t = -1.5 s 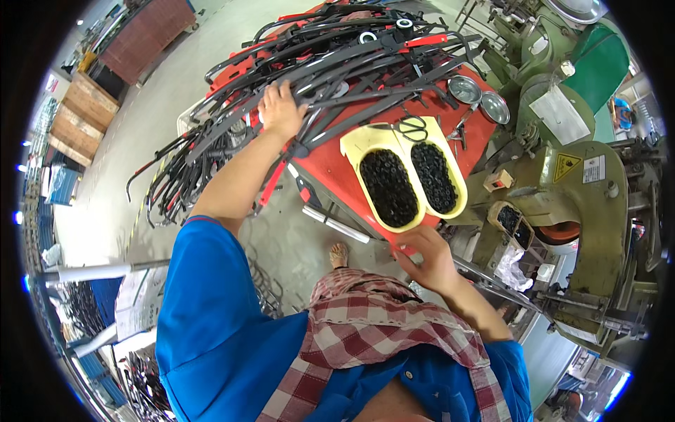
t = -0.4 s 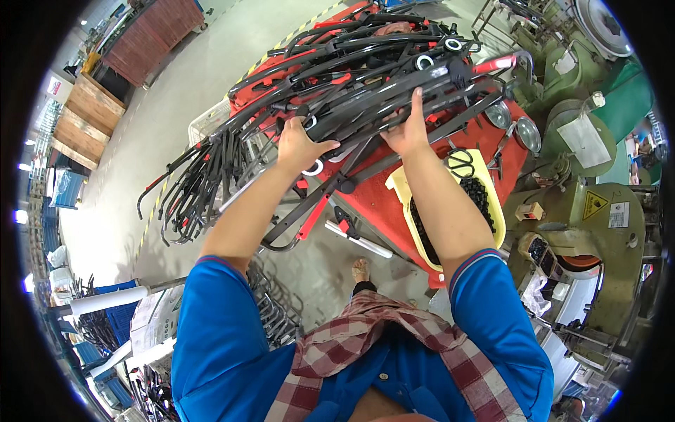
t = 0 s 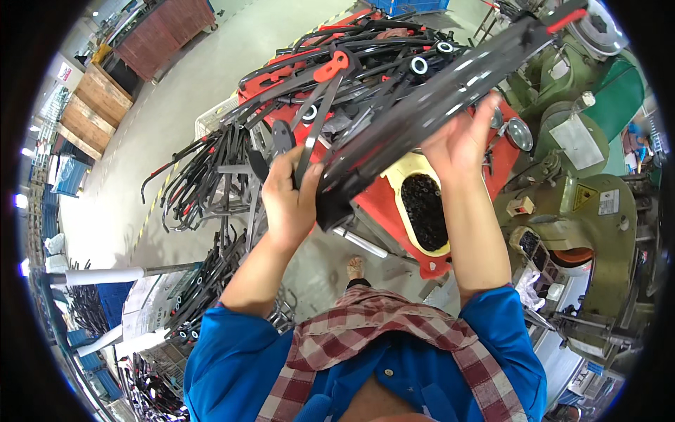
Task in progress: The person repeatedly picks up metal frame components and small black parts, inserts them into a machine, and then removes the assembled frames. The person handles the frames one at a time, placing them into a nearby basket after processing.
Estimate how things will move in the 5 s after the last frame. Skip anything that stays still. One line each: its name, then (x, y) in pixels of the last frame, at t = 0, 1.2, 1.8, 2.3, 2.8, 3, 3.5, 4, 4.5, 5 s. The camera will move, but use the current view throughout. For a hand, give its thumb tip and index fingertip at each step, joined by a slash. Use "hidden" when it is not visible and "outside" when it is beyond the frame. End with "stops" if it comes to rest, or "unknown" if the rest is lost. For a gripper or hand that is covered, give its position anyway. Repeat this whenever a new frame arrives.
black cross-braced folding frame with red fittings: (390, 137) (480, 403) (461, 387) (467, 389) (464, 380) (464, 382) (461, 377) (459, 378) (467, 393) (467, 394)
black curved tube side frame: (536, 325) (536, 325) (514, 323) (496, 322) (489, 324) (485, 325) (477, 327) (473, 320) (488, 340) (487, 349)
left hand: (317, 167)/(304, 156) (486, 409)/(483, 403) (494, 378)/(500, 367) (504, 352)/(501, 349) (500, 346)/(496, 341) (495, 345)/(491, 339) (515, 271)/(512, 269) (513, 275)/(513, 265) (518, 281)/(515, 277) (492, 345)/(494, 338)
right hand: (499, 98)/(440, 78) (517, 414)/(527, 411) (497, 380)/(495, 387) (503, 381)/(504, 390) (500, 372)/(505, 368) (498, 376)/(503, 369) (496, 373)/(505, 362) (494, 374)/(493, 379) (502, 393)/(501, 401) (499, 395)/(500, 401)

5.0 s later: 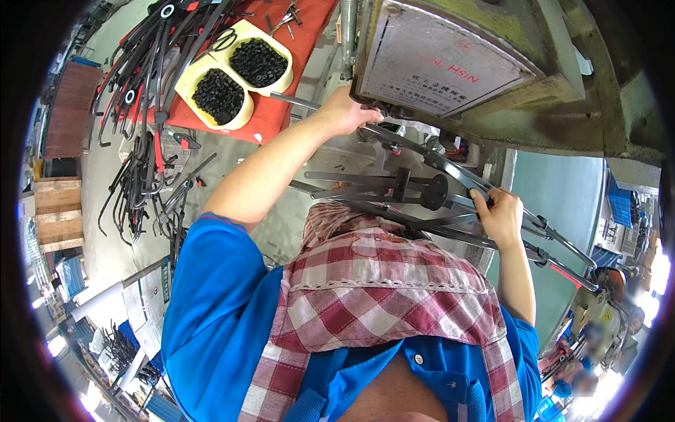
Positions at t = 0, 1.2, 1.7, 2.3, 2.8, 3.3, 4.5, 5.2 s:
black cross-braced folding frame with red fittings: (422, 213) (448, 199) (442, 191) (446, 198) (444, 195) (442, 193) (504, 285) (522, 290)
black curved tube side frame: (432, 156) (443, 134) (439, 135) (454, 139) (447, 137) (450, 132) (532, 243) (549, 246)
left hand: (378, 119)/(374, 111) (387, 115)/(393, 93) (392, 133)/(376, 115) (400, 132)/(380, 126) (383, 125)/(388, 124) (380, 123)/(385, 128) (450, 227)/(453, 215) (544, 245)/(526, 240)
right hand: (472, 193)/(490, 206) (509, 195)/(519, 218) (502, 188)/(512, 207) (510, 183)/(521, 206) (508, 181)/(519, 204) (503, 180)/(513, 203) (547, 274)/(549, 280) (533, 302)/(528, 279)

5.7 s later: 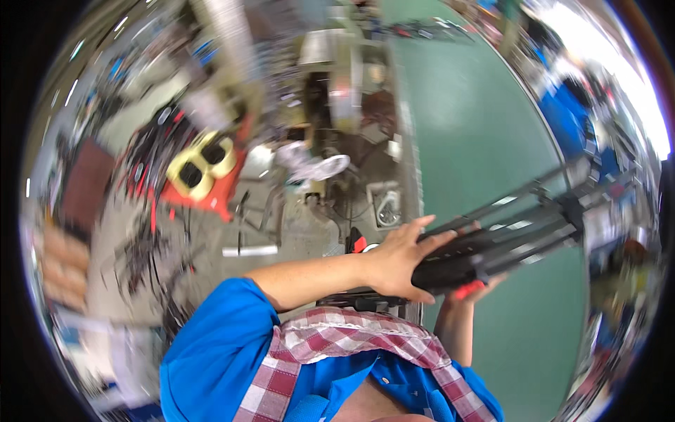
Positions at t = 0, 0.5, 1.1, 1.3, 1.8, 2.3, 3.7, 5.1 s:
black cross-braced folding frame with red fittings: (485, 264) (156, 217) (79, 229) (60, 259) (61, 254) (91, 231) (111, 204) hidden
black curved tube side frame: (490, 209) (126, 176) (76, 245) (49, 245) (56, 253) (85, 233) (109, 202) hidden
left hand: (425, 299)/(452, 234) (144, 320)/(96, 289) (95, 263)/(70, 264) (78, 257)/(64, 263) (86, 257)/(84, 257) (113, 232)/(114, 235) (157, 251)/(161, 248) (243, 357)/(247, 358)
right hand: (512, 269)/(484, 228) (91, 292)/(96, 228) (54, 235)/(54, 237) (47, 252)/(44, 250) (69, 258)/(57, 254) (94, 224)/(85, 227) (196, 234)/(202, 234) (285, 156)/(300, 150)

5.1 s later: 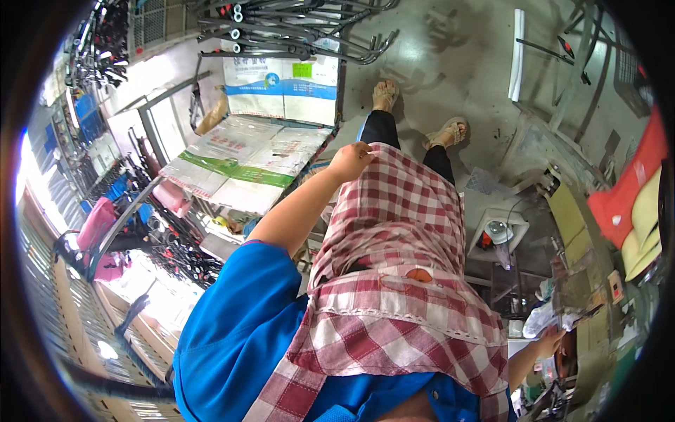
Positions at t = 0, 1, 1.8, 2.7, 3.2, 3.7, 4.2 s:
black curved tube side frame: (295, 53) (291, 40) (309, 41) (379, 143) (462, 333) (505, 389) (538, 385)
left hand: (372, 156)/(369, 151) (334, 41)/(324, 67) (342, 33)/(348, 41) (366, 122)/(378, 111) (442, 316)/(453, 305) (525, 332)/(535, 328) (554, 344)/(572, 331)
right hand: (562, 329)/(558, 331) (423, 141)/(424, 138) (419, 138)/(422, 133) (414, 198)/(427, 198) (450, 332)/(458, 329) (481, 362)/(486, 364) (497, 377)/(496, 379)

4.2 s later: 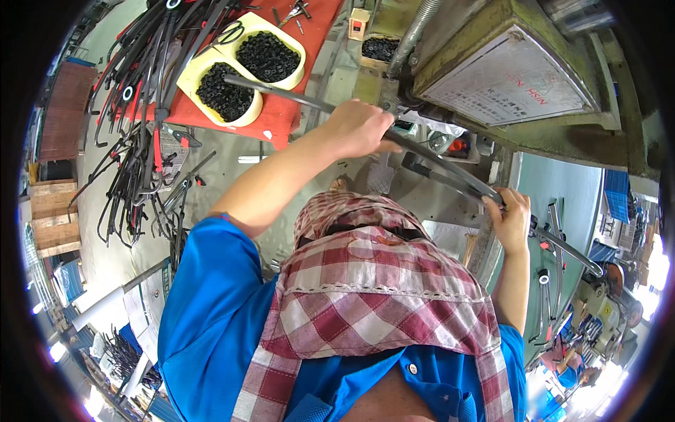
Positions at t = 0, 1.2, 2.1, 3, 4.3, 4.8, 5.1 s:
black curved tube side frame: (438, 160) (432, 133) (409, 135) (466, 113) stops
black cross-braced folding frame with red fittings: (552, 269) (552, 269) (552, 269) (552, 269) (540, 256) (503, 301) (497, 304)
left hand: (395, 150)/(374, 128) (407, 134)/(394, 103) (270, 63)/(268, 65) (381, 106)/(372, 108) (385, 146)/(366, 144) (512, 256)/(515, 245) (479, 267)/(475, 258)
right hand: (486, 198)/(495, 193) (483, 160)/(490, 154) (465, 156)/(477, 141) (518, 226)/(525, 220) (536, 277)/(540, 276) (487, 316)/(494, 312) (509, 297)/(513, 297)

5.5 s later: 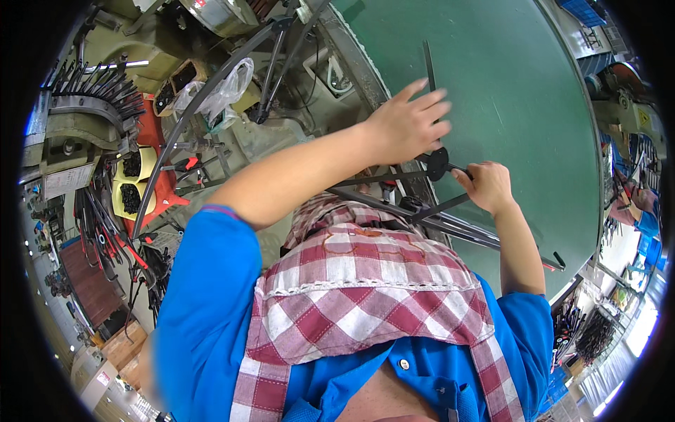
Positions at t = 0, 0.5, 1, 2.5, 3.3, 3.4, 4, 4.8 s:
black curved tube side frame: (245, 51) (245, 51) (245, 51) (237, 120) (232, 121) (231, 118) (265, 104) (278, 79)
black cross-braced folding frame with red fittings: (417, 195) (372, 193) (258, 194) (211, 194) (203, 193) (200, 195) (213, 170) (230, 146)
left hand: (436, 148)/(435, 127) (345, 170)/(340, 169) (194, 159)/(184, 153) (182, 115)/(185, 114) (173, 85)/(172, 82) (170, 82)/(168, 78) (182, 144)/(177, 144) (184, 137)/(172, 113)
right hand: (454, 170)/(475, 182) (423, 152)/(444, 160) (272, 130)/(302, 127) (214, 139)/(246, 135) (210, 142)/(234, 138) (208, 144)/(233, 139) (249, 116)/(276, 115) (297, 80)/(330, 91)

